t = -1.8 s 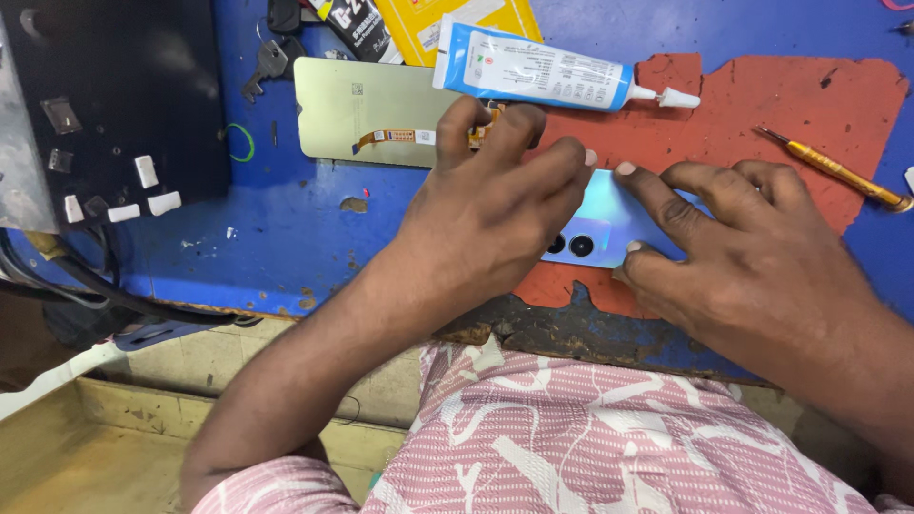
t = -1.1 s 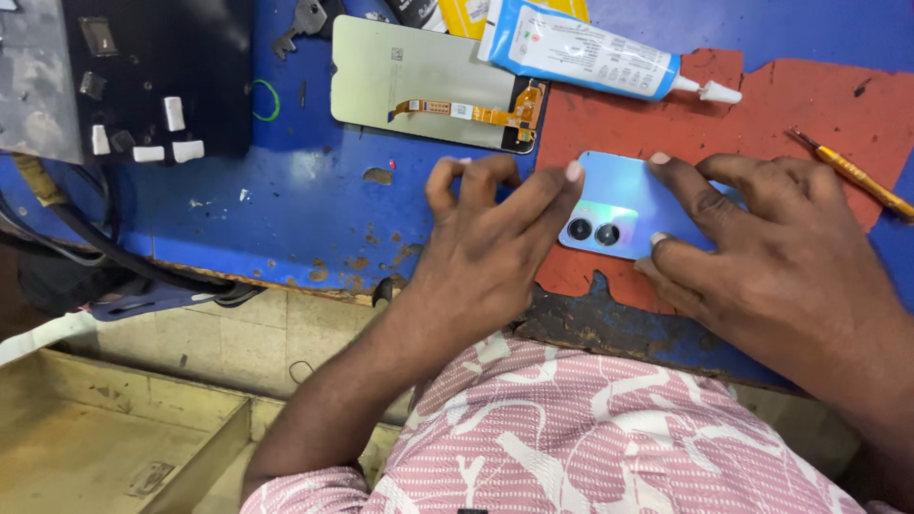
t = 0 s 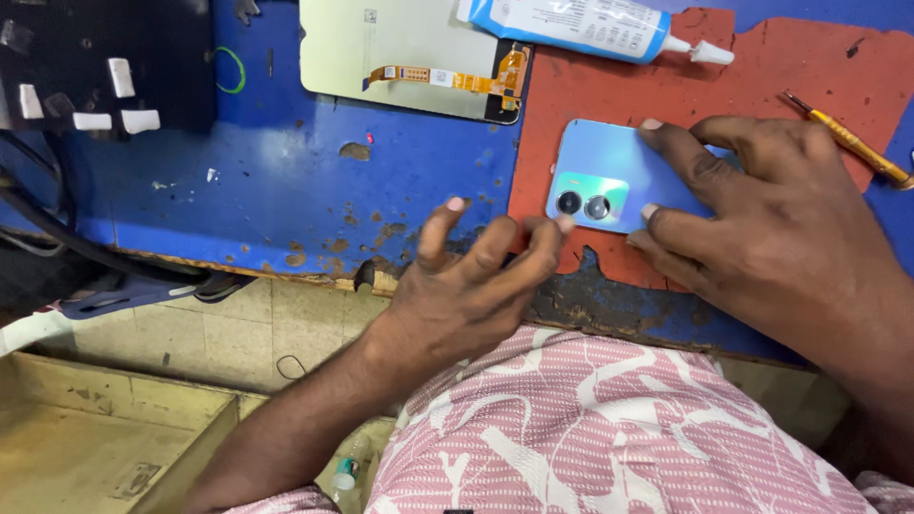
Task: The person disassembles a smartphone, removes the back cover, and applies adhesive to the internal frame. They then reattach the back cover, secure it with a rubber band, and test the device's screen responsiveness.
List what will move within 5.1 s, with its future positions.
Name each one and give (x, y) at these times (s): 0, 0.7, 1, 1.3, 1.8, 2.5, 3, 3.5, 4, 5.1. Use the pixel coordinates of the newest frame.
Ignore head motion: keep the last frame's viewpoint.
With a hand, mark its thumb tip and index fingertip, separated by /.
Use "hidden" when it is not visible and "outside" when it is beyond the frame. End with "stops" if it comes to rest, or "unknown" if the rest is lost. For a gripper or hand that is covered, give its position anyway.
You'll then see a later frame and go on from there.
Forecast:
left hand: (529, 266)/(546, 225) (601, 275)/(611, 247) (561, 195)/(560, 133) (473, 130)/(473, 105) (607, 234)/(594, 119) (620, 233)/(641, 133) (601, 234)/(608, 129) (590, 226)/(587, 130) (618, 235)/(622, 132) (575, 233)/(602, 127)
right hand: (651, 250)/(675, 229) (678, 247)/(676, 207) (683, 248)/(681, 212) (687, 248)/(683, 216) (687, 252)/(685, 214) (689, 256)/(688, 218) (705, 258)/(709, 210) (711, 254)/(723, 215) (716, 249)/(724, 214) (711, 257)/(722, 213)

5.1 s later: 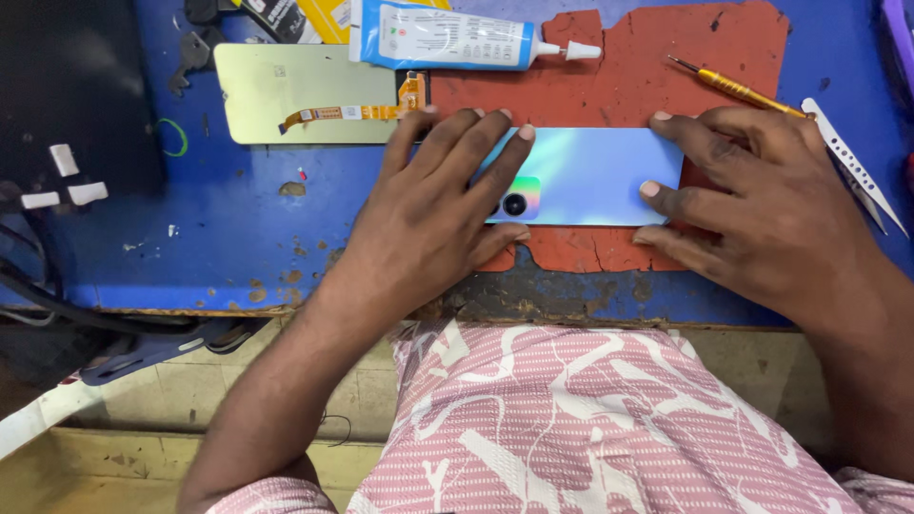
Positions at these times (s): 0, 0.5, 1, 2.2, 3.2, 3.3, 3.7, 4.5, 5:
light blue smartphone: (574, 176) (585, 167) (555, 162) (539, 168) (579, 246) (582, 244) (584, 242) (563, 186) (564, 125)
left hand: (517, 236)/(516, 135) (543, 218)/(534, 136) (535, 165)/(488, 72) (552, 144)/(539, 77) (490, 286)/(505, 260) (495, 281)/(511, 255) (508, 275)/(536, 238) (516, 242)/(483, 144) (546, 153)/(549, 124)
right hand: (656, 241)/(657, 197) (659, 185)/(655, 161) (619, 220)/(619, 198) (592, 238)/(642, 148) (645, 242)/(650, 221) (643, 239)/(648, 214) (636, 239)/(645, 214) (641, 208)/(657, 173) (609, 205)/(629, 155)

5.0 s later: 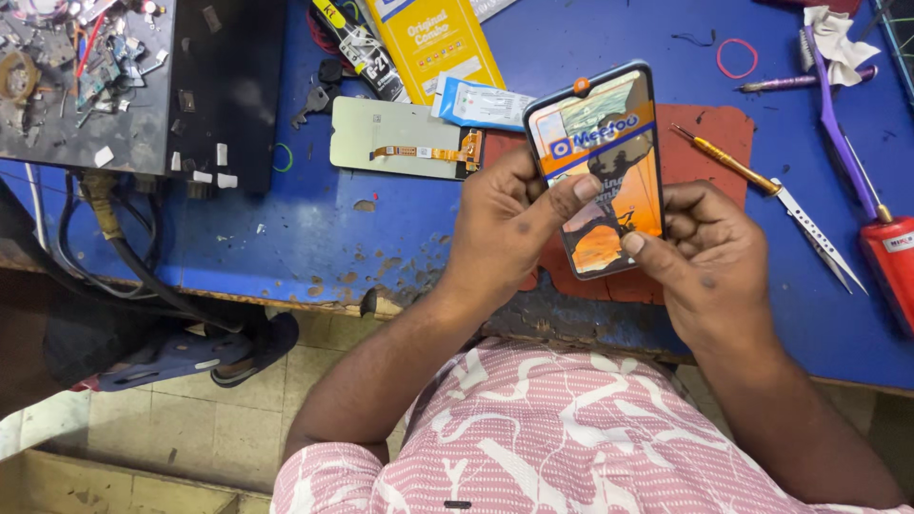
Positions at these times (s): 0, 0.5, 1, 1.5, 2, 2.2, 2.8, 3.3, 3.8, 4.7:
light blue smartphone: (600, 171) (591, 174) (577, 170) (561, 175) (561, 176) (576, 185) (637, 219) (606, 218) (587, 203) (620, 239)
pink rubber band: (735, 57) (735, 57) (735, 57) (735, 57) (727, 41) (701, 62) (682, 200) (759, 192) (682, 199) (704, 234)
left hand: (587, 186)/(589, 168) (587, 176)/(637, 154) (584, 167)/(617, 131) (584, 150)/(600, 109) (574, 144)/(592, 110) (596, 164)/(619, 106) (625, 242)/(667, 184) (622, 228)/(657, 179) (598, 229)/(629, 181) (632, 248)/(652, 217)
right hand: (631, 237)/(647, 201) (612, 237)/(626, 211) (607, 236)/(614, 212) (609, 243)/(602, 205) (732, 60)/(752, 61) (719, 73)/(736, 74) (694, 266)/(693, 156) outside (768, 201)/(796, 207) (815, 225)/(807, 276)

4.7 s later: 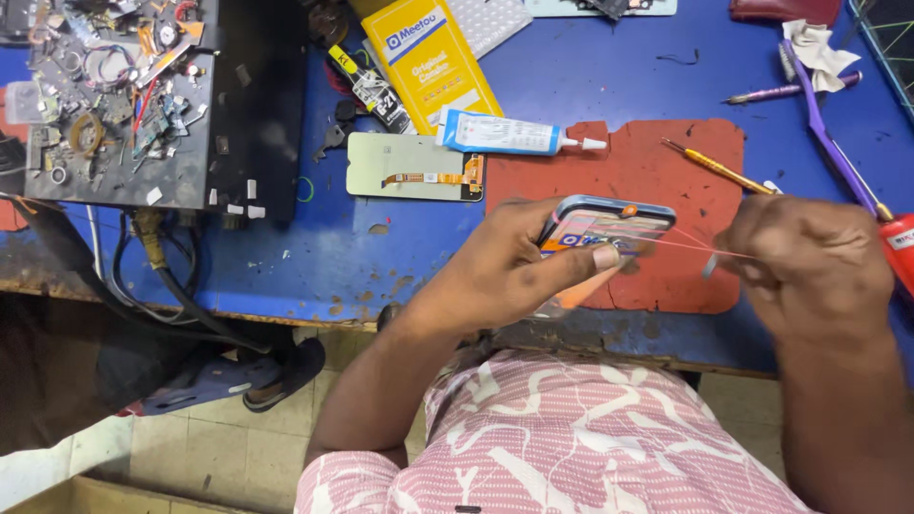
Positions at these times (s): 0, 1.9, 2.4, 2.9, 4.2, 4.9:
light blue smartphone: (597, 250) (367, 299) (362, 298) (445, 263) (574, 247) (626, 244)
pink rubber band: hidden hidden hidden (528, 146) (658, 224) (634, 251)
left hand: (607, 257)/(626, 228) (362, 270)/(381, 232) (365, 275)/(384, 242) (464, 251)/(481, 222) (606, 248)/(619, 220) (616, 268)/(642, 228)
right hand: (777, 228)/(780, 276) (339, 108)/(329, 103) unknown

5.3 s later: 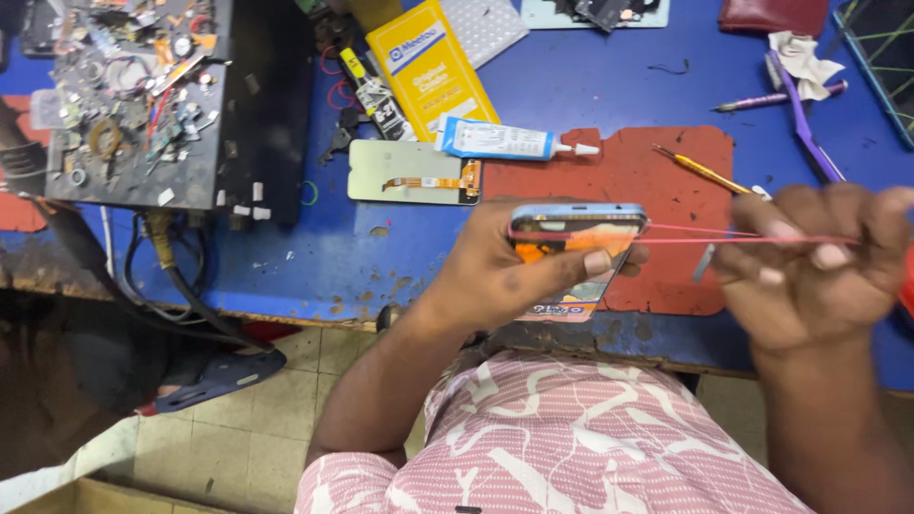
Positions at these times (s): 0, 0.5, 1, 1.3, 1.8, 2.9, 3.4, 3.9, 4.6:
light blue smartphone: (571, 261) (554, 265) (618, 235) (552, 172) (531, 183) (568, 214) (568, 213) (583, 249) outside
pink rubber band: hidden hidden (535, 274) (509, 113) (516, 113) (568, 145) (567, 143) (601, 169) hidden
pink rubber band: (685, 237) (622, 233) (694, 190) (604, 246) (550, 267) (563, 293) (565, 292) (560, 325) outside
left hand: (605, 267)/(624, 234) (580, 280)/(614, 213) (552, 234)/(594, 130) (464, 174)/(557, 123) (442, 154)/(559, 134) (491, 172)/(599, 172) (487, 167)/(604, 168) (496, 177)/(624, 200) (430, 194)/(536, 128)
right hand: (896, 217)/(845, 264) (619, 293)/(634, 248) (693, 211)/(703, 167) (611, 242)/(629, 207) (617, 267)/(636, 232) (632, 257)/(644, 215) (646, 259)/(658, 215) (681, 231)/(699, 171) (728, 141)/(709, 54)

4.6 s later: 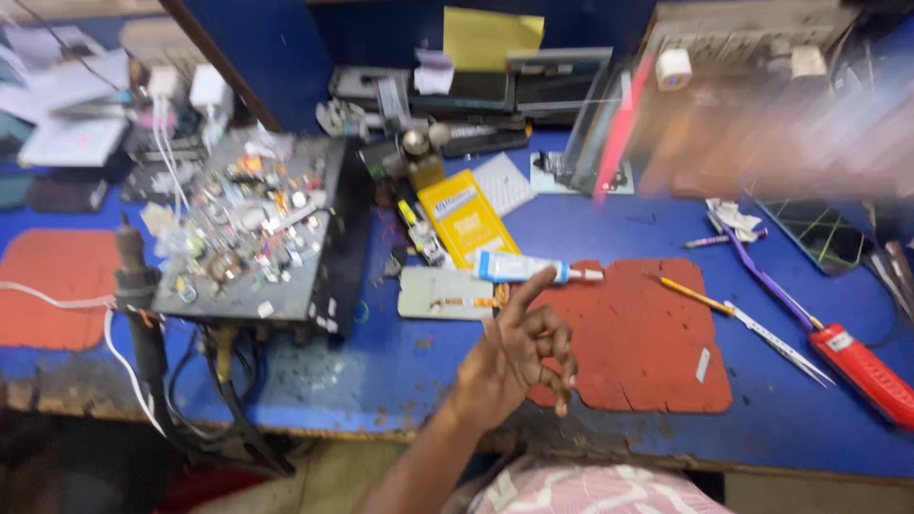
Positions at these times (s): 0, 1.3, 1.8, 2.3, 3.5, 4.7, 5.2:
small phone circuit board: (722, 182) (722, 182) (701, 212) (681, 240) (629, 348) stops
purple toothbrush: (754, 267) (754, 267) (754, 267) hidden (787, 249) (672, 319) (669, 325)
left hand: (487, 318)/(558, 275) (547, 374)/(544, 329) outside (624, 313)/(638, 300) (595, 317)/(601, 304) (590, 326)/(604, 313) (590, 323)/(600, 312)
right hand: (690, 286)/(667, 241) (727, 239)/(734, 186) unknown

